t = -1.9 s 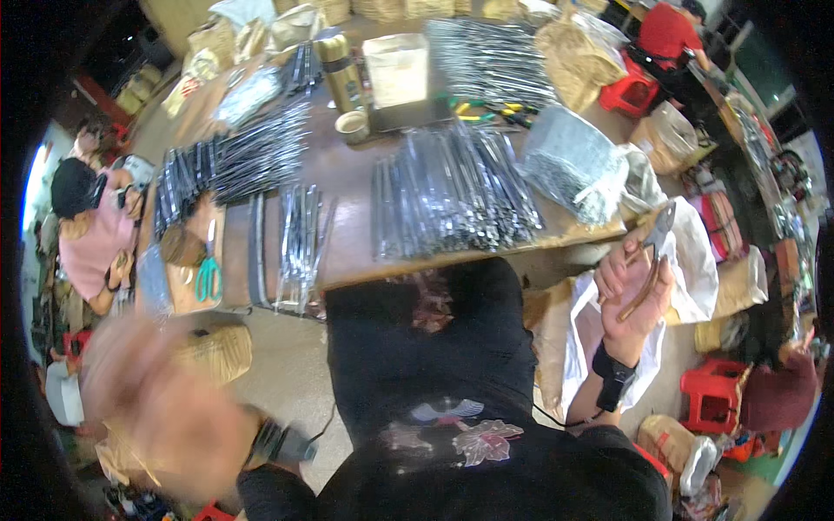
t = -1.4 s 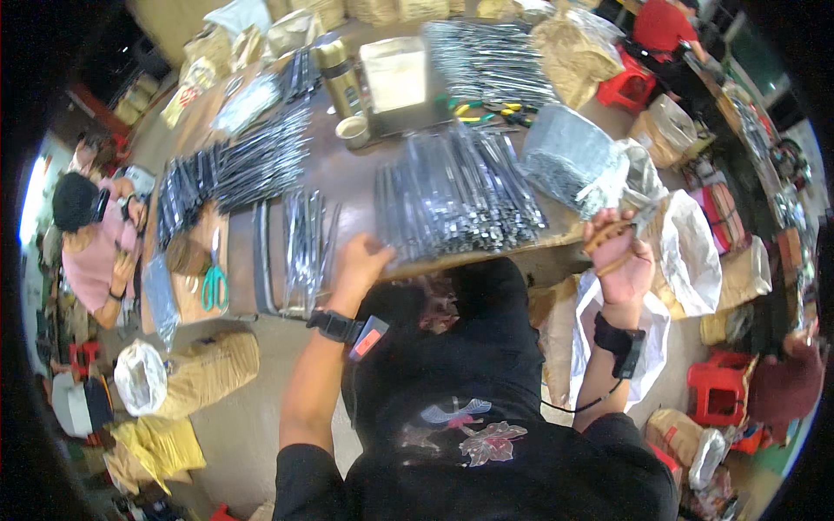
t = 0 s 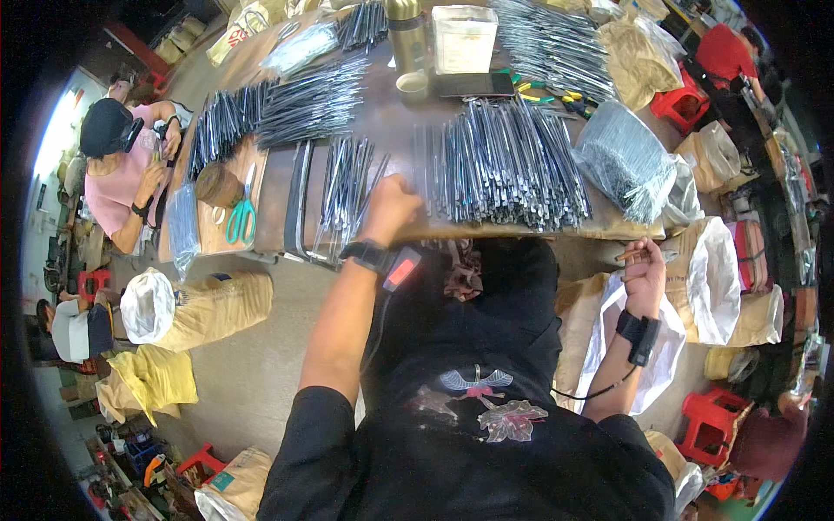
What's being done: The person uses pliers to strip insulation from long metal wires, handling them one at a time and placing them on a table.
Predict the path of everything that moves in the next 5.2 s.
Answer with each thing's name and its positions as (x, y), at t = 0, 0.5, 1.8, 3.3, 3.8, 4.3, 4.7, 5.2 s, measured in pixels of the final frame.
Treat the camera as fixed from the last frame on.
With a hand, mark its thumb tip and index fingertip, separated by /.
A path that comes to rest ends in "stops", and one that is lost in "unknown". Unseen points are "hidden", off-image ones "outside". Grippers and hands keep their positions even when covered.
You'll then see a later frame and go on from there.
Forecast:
brown-handled pliers: (648, 255) (654, 232) (556, 247) (577, 250) (546, 248) (537, 250) (558, 278) (511, 278)
long flat metal strip: (401, 169) (405, 166) (484, 230) (438, 205) (477, 227) (480, 222) (492, 317) (516, 326)
thin metal wire: hidden hidden (532, 259) (512, 255) (504, 272) (511, 249) (497, 243) (505, 240)
left hand: (420, 196)/(411, 192) (426, 195)/(413, 187) (474, 288)/(478, 267) (471, 284)/(470, 265) (483, 299)/(490, 284) (487, 268)/(482, 265) (477, 266)/(478, 255) (473, 265)/(477, 255)
right hand: (648, 236)/(645, 236) (664, 210)/(663, 209) (536, 240)/(541, 228) (551, 232)/(554, 225) (516, 250)/(518, 244) (501, 259)/(501, 252) (566, 287)/(541, 266) (518, 300)/(509, 251)

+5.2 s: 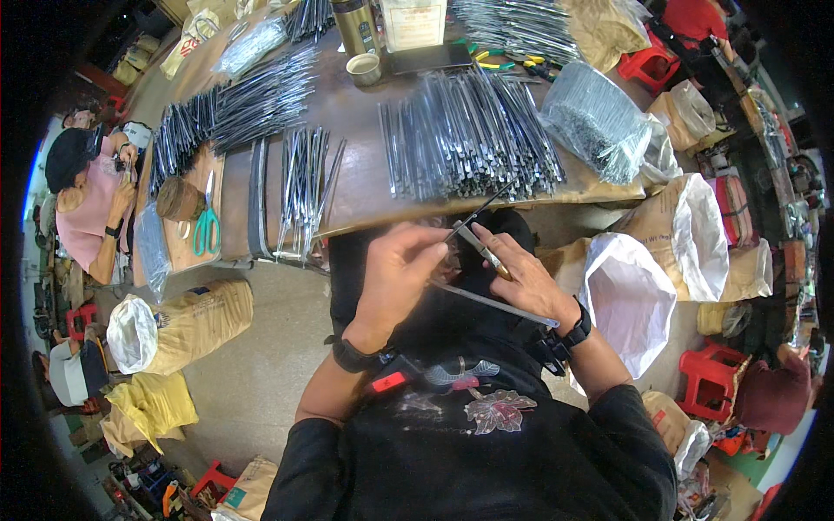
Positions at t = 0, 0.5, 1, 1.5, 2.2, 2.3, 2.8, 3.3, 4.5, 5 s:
brown-handled pliers: (486, 254) (483, 241) (593, 223) (596, 216) (580, 213) (583, 213) (626, 205) (620, 179) (609, 195) (612, 196)
long flat metal strip: (495, 305) (472, 264) (298, 178) hidden hidden hidden hidden hidden hidden hidden
long flat metal strip: hidden hidden hidden hidden (357, 170) (350, 164) (345, 190) (373, 188) (382, 206) (390, 208)
left hand: (441, 246)/(446, 235) (436, 227)/(436, 217) (299, 192)/(290, 183) (366, 181)/(359, 170) (349, 193)/(355, 191) (339, 207)/(344, 198) (352, 243)/(347, 225) (376, 253)/(372, 237) (382, 263)/(381, 249) (386, 265)/(385, 251)
right hand: (495, 277)/(480, 226) (495, 264)/(483, 231) (586, 235)/(567, 215) (598, 223)/(591, 200) (578, 198)/(566, 201) (579, 200)/(568, 204) (614, 188)/(607, 191) (607, 159)/(601, 159) (610, 175)/(599, 175) (606, 174)/(599, 175)

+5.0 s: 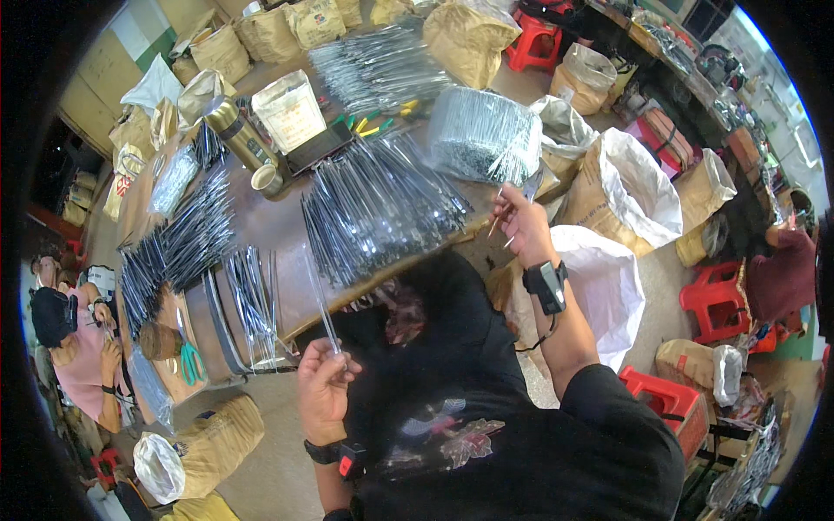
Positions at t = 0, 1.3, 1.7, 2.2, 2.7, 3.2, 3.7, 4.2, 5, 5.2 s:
brown-handled pliers: (523, 201) (451, 238) (419, 274) (404, 274) (405, 275) (400, 272) (434, 290) (410, 311) (408, 285) (435, 251)
long flat metal strip: (323, 302) (346, 286) (304, 297) (291, 313) (339, 301) (348, 303) (398, 318) (429, 329) (338, 301) (272, 292)
thin metal wire: (500, 193) (411, 283) (374, 320) (363, 317) (382, 325) (376, 320) (366, 301) (376, 293) hidden hidden
left hand: (338, 351)/(333, 339) (366, 341)/(359, 326) (368, 343)/(356, 331) (356, 341)/(347, 331) (383, 354)/(382, 336) (359, 322)/(364, 324) (362, 324)/(364, 313) (363, 325)/(365, 313) (335, 321)/(326, 313) (283, 308)/(275, 306)
right hand: (508, 184)/(503, 188) (422, 253)/(425, 242) (387, 294)/(392, 282) (372, 293)/(370, 280) (381, 292)/(378, 281) (376, 294)/(376, 285) (442, 292)/(414, 297) (427, 341)/(393, 300) (420, 313)/(393, 292) (443, 282)/(410, 269)

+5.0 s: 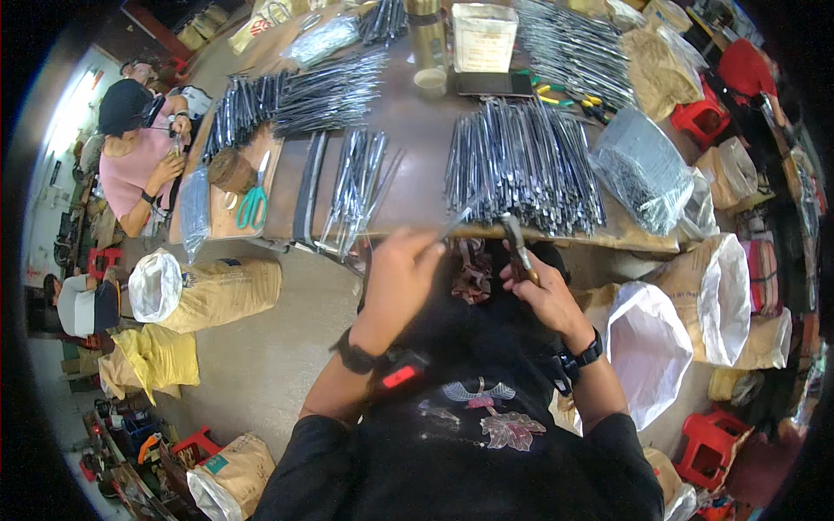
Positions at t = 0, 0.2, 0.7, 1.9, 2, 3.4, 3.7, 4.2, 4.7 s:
brown-handled pliers: (520, 251) (563, 237) (552, 276) (648, 251) (649, 252) (654, 252) (616, 254) (554, 271) (533, 268)
long flat metal strip: (450, 227) (376, 184) hidden hidden hidden hidden hidden hidden hidden
long flat metal strip: hidden hidden hidden (426, 179) (426, 179) (449, 202) (475, 214) (447, 218) (431, 216)
thin metal wire: hidden hidden hidden hidden hidden (636, 247) (593, 260) (511, 275) (501, 266)
left hand: (437, 244)/(430, 231) (379, 204)/(370, 198) (445, 186)/(441, 183) (403, 227)/(411, 213) (403, 228)/(411, 214) (426, 264)/(433, 246) (463, 274)/(464, 256) (474, 295)/(470, 275) (469, 287)/(466, 274)
right hand: (517, 283)/(501, 250) (556, 269)/(530, 239) (565, 267)/(539, 271) (652, 231)/(644, 234) (655, 231)/(647, 233) (648, 232)/(644, 233) (602, 235)/(600, 231) (521, 265)/(530, 261) (498, 264)/(506, 252)

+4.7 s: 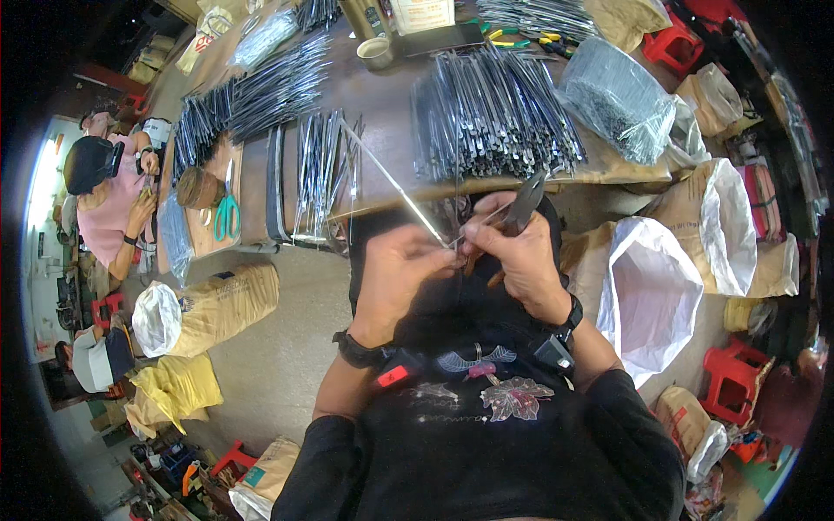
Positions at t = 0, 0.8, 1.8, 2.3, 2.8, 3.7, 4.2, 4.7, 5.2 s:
brown-handled pliers: (515, 221) (525, 215) (549, 236) (504, 246) (504, 248) (546, 210) (587, 206) (603, 180) (613, 182)
long flat metal strip: (396, 186) (445, 200) (478, 219) (524, 270) (520, 247) (340, 174) hidden hidden hidden
thin metal wire: (480, 224) (477, 241) (474, 227) (491, 209) (485, 202) hidden hidden hidden hidden
long flat metal strip: hidden hidden hidden hidden hidden hidden hidden (393, 133) (366, 149)
left hand: (451, 252)/(445, 239) (466, 272)/(471, 252) (462, 242)/(459, 236) (458, 241)/(465, 230) (458, 240)/(462, 231) (351, 192)/(344, 183) (407, 163)/(398, 157) (396, 155)/(396, 154) (366, 197)/(369, 183)
right hand: (475, 223)/(483, 209) (495, 210)/(490, 198) (542, 211)/(526, 214) (509, 289)/(485, 256) (515, 267)/(505, 246) (549, 238)/(512, 217) (599, 218)/(568, 206) (617, 156)/(609, 156) (626, 159)/(612, 157)

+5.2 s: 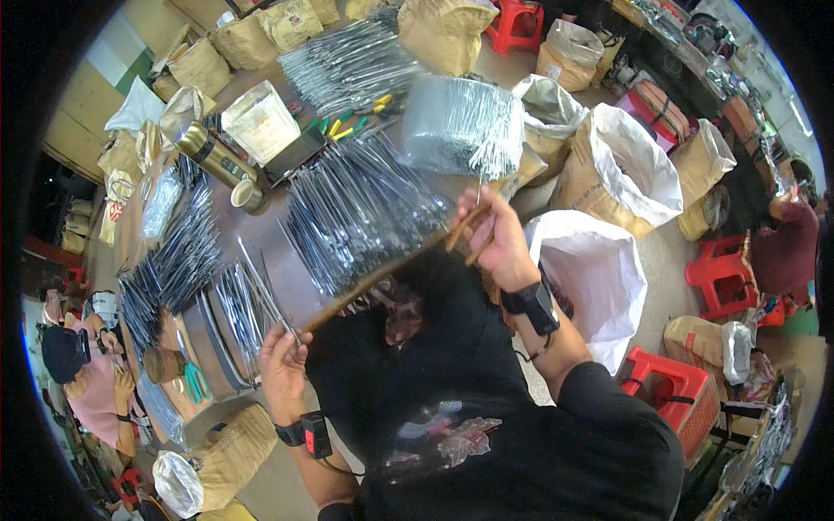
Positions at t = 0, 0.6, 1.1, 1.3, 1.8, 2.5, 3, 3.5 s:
brown-handled pliers: (485, 211) (439, 242) (409, 291) (398, 299) (411, 281) (411, 281) (432, 285) (419, 313)
long flat metal strip: (268, 292) (330, 294) (299, 307) (294, 303) (333, 303) (358, 307) (380, 305) (436, 326)
thin metal wire: (478, 193) (417, 231) (380, 323) (371, 316) (382, 322) (386, 309) (379, 301) (387, 293)
left hand: (286, 332)/(285, 319) (346, 335)/(344, 319) (366, 343)/(357, 331) (367, 342)/(360, 330) (383, 355)/(380, 336) (376, 338)/(384, 331) (371, 327)/(374, 322) (369, 332)/(370, 316)
right hand: (486, 183)/(473, 189) (413, 244)/(416, 239) (381, 307)/(387, 301) (373, 314)/(375, 299) (387, 293)/(388, 288) (384, 293)/(386, 287) (426, 261)/(408, 280) (440, 349)/(405, 319)

